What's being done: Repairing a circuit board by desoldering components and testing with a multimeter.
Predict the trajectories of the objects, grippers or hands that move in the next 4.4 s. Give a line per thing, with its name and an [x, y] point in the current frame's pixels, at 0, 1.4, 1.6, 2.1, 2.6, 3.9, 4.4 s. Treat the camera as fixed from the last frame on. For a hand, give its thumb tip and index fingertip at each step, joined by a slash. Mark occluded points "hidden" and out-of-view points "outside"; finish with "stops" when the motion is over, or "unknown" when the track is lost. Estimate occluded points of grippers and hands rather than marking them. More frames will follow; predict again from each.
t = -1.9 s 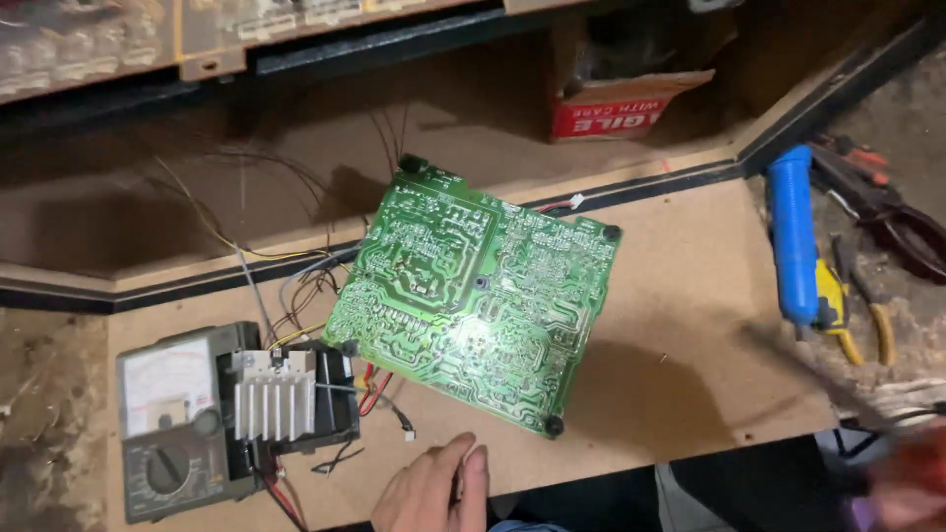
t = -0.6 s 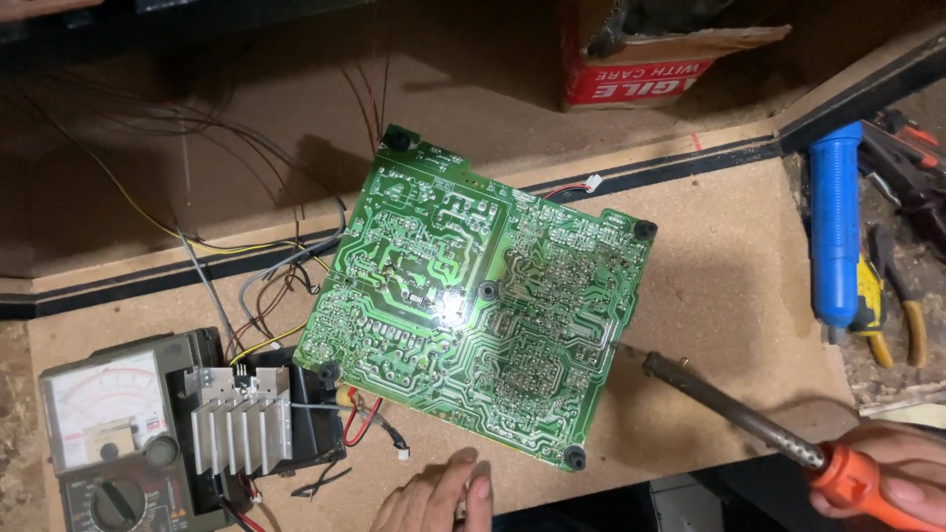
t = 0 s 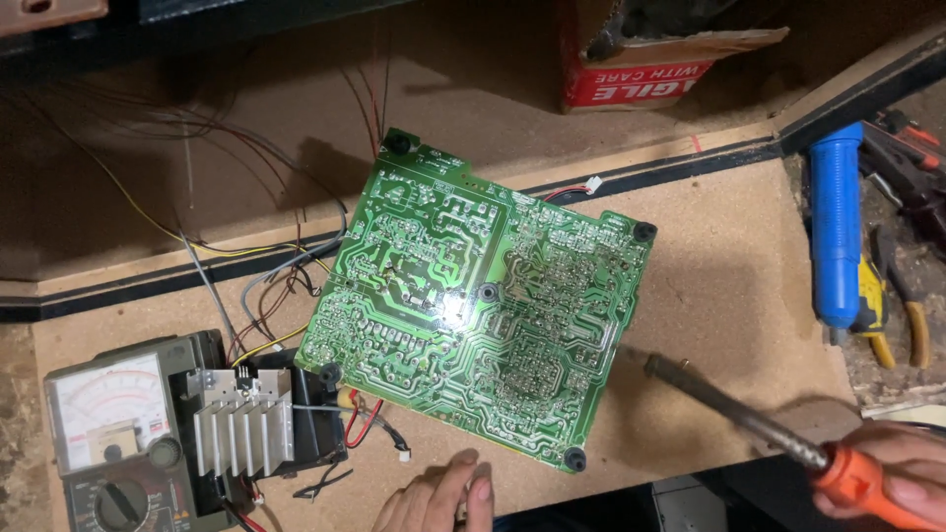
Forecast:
black multimeter probe: hidden hidden hidden outside hidden [779, 473] [763, 452]
left hand: [478, 472]/[472, 448] outside outside outside outside [650, 531]/[634, 522] [638, 482]/[637, 468]
right hand: [890, 485]/[833, 507] [721, 415]/[748, 337] outside/[544, 495] outside outside [690, 450]/[687, 432] [691, 420]/[664, 406]

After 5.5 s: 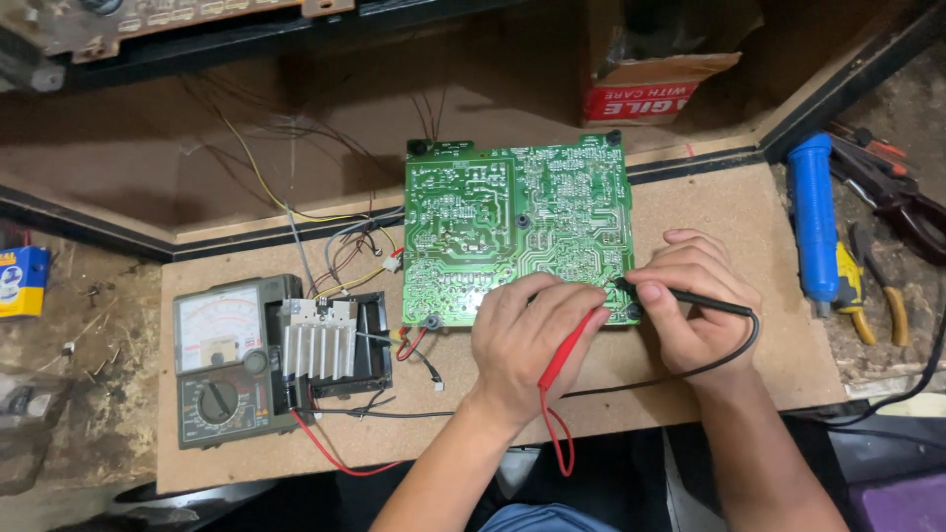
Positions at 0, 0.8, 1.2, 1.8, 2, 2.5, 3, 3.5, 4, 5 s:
red multimeter probe: [568, 347] [575, 347] [563, 353] [569, 358] [573, 358] [574, 366] [565, 361] [561, 373] stops
black multimeter probe: [695, 299] [668, 289] [701, 302] [699, 303] [699, 304] [673, 283] [718, 327] [714, 318] stops
left hand: [600, 312]/[605, 296] [603, 324]/[596, 299] [597, 321]/[597, 307] [602, 328]/[610, 312] [605, 328]/[612, 312] [605, 330]/[606, 309] [603, 333]/[607, 314] [605, 342]/[612, 337] [604, 342]/[610, 333] [612, 342]/[615, 330]
right hand: [640, 275]/[629, 277] [657, 274]/[641, 274] [660, 278]/[646, 276] [645, 275]/[636, 280] [646, 276]/[636, 278] [665, 272]/[651, 269] [668, 304]/[646, 298] [668, 297]/[645, 299] stops

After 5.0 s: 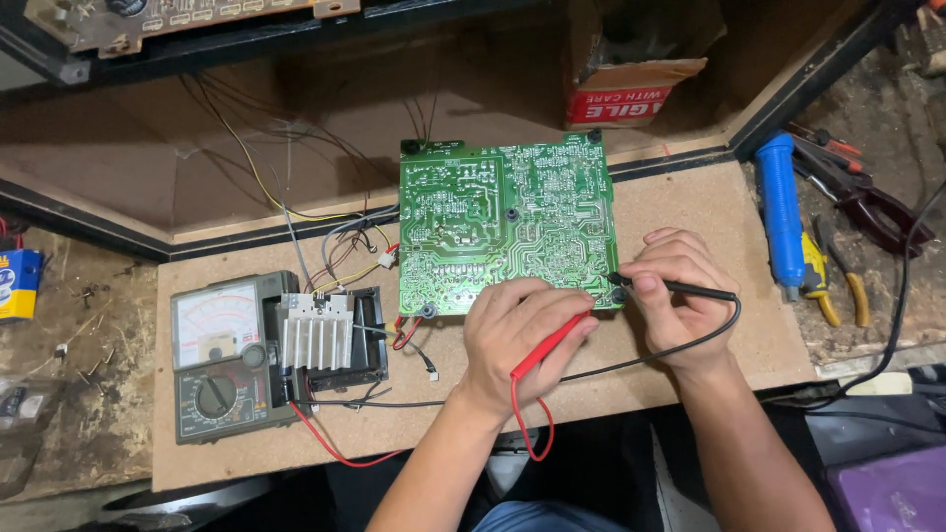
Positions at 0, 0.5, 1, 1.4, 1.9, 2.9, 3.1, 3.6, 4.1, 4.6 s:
green circuit board: [508, 226] [508, 226] [508, 226] [508, 226] [508, 226] [508, 226] [508, 226] [517, 193] [510, 173] [499, 178]
red multimeter probe: [550, 343] [559, 341] [561, 347] [563, 344] [556, 347] [622, 457] [668, 411] [658, 389] [649, 387] [646, 387]
black multimeter probe: [683, 288] [682, 288] [683, 285] [679, 285] [678, 284] [670, 394] [726, 407] [717, 400] [710, 398] [706, 398]
left hand: [591, 314]/[593, 303] [595, 314]/[599, 303] [596, 318]/[605, 303] [596, 316]/[590, 299] [597, 313]/[591, 300] [661, 416]/[661, 392] [618, 356]/[620, 308] [558, 238]/[552, 223] [521, 193]/[525, 183] [503, 207]/[503, 194]
right hand: [639, 269]/[621, 273] [636, 266]/[619, 274] [636, 268]/[621, 272] [637, 267]/[625, 269] [635, 268]/[621, 270] [642, 401]/[634, 362] [703, 398]/[688, 375] [695, 386]/[692, 367] [686, 383]/[686, 364] [681, 382]/[682, 363]

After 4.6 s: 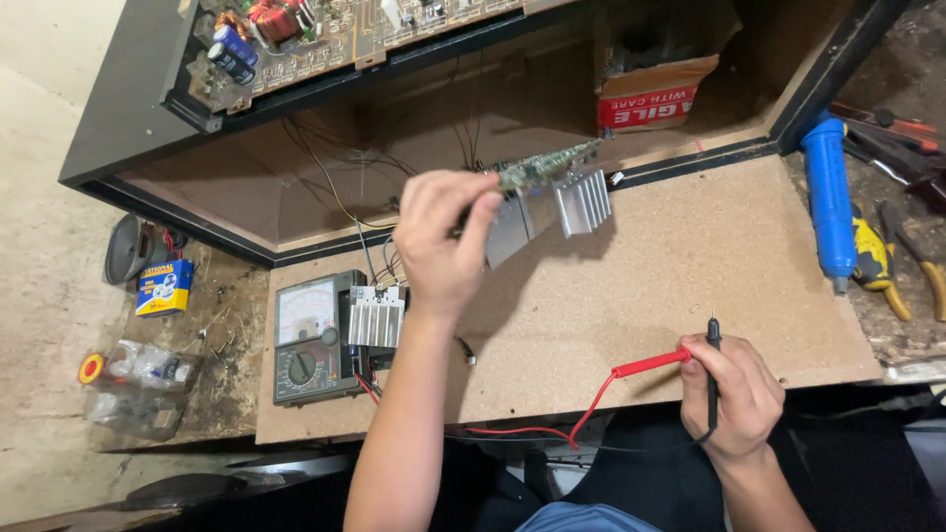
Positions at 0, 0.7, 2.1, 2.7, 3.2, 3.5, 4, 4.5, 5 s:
green circuit board: [514, 177] [521, 249] [521, 249] [521, 249] [514, 242] [501, 254] [508, 253] [504, 228] [506, 223]
red multimeter probe: [653, 362] [578, 418] [520, 363] [523, 367] [508, 374] [421, 394] [333, 347] [389, 431] [434, 435]
black multimeter probe: [712, 372] [641, 392] [645, 330] [651, 341] [651, 325] [619, 328] [615, 328] [535, 285] [561, 375]
finned aluminium heatsink with transistor: [377, 316] [377, 316] [377, 316] [377, 316] [377, 316] [377, 316] [378, 320] [443, 375] [498, 322]
left hand: [496, 194]/[497, 185] [610, 431]/[598, 372] [559, 341]/[558, 328] [556, 352]/[545, 336] [542, 357]/[533, 337] [450, 372]/[445, 358] [361, 353]/[317, 344] [409, 442]/[401, 370] [450, 382]/[450, 365]
right hand: [687, 357]/[689, 340] [618, 393]/[614, 372] [614, 313]/[612, 312] [622, 322]/[624, 316] [621, 305]/[623, 298] [582, 342]/[583, 313] [567, 330]/[573, 299] [495, 299]/[506, 273] [537, 376]/[521, 354]

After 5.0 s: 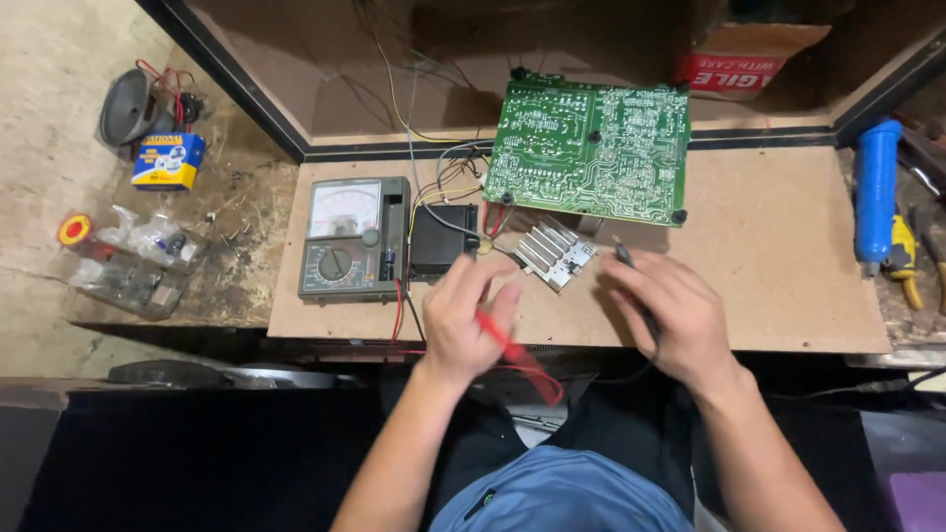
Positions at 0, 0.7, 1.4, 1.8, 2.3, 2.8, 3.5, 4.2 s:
red multimeter probe: [495, 334] [494, 311] [496, 307] [498, 309] [497, 310] [498, 308] [500, 298] [504, 298]
black multimeter probe: [637, 293] [596, 302] [577, 299] [576, 300] [575, 300] [575, 300] [575, 292] [578, 291]
right hand: [607, 293]/[601, 267] [565, 294]/[561, 276] [550, 293]/[547, 279] [549, 292]/[543, 278] [548, 294]/[542, 280] [549, 291]/[545, 276] [548, 284]/[543, 270] [550, 283]/[546, 269]

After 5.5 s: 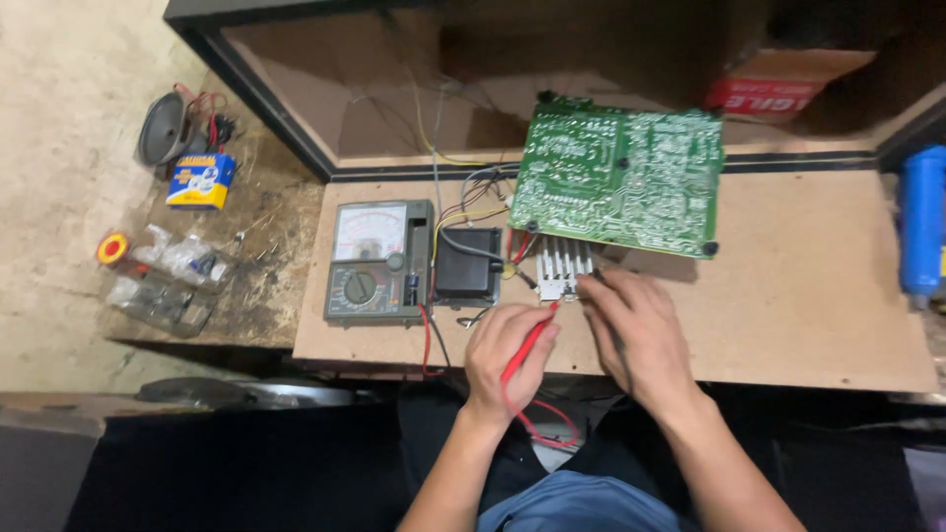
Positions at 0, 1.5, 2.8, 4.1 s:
green circuit board: [618, 177] [626, 175] [585, 199] [585, 199]
red multimeter probe: [526, 346] [461, 387] [533, 310] [526, 304]
black multimeter probe: [612, 334] [796, 221] [659, 257] [653, 256]
left hand: [558, 326]/[554, 313] [488, 358]/[476, 346] [569, 294]/[564, 281] [560, 286]/[559, 280]
right hand: [590, 307]/[580, 286] [760, 203]/[749, 184] [611, 266]/[604, 263] [606, 261]/[603, 267]

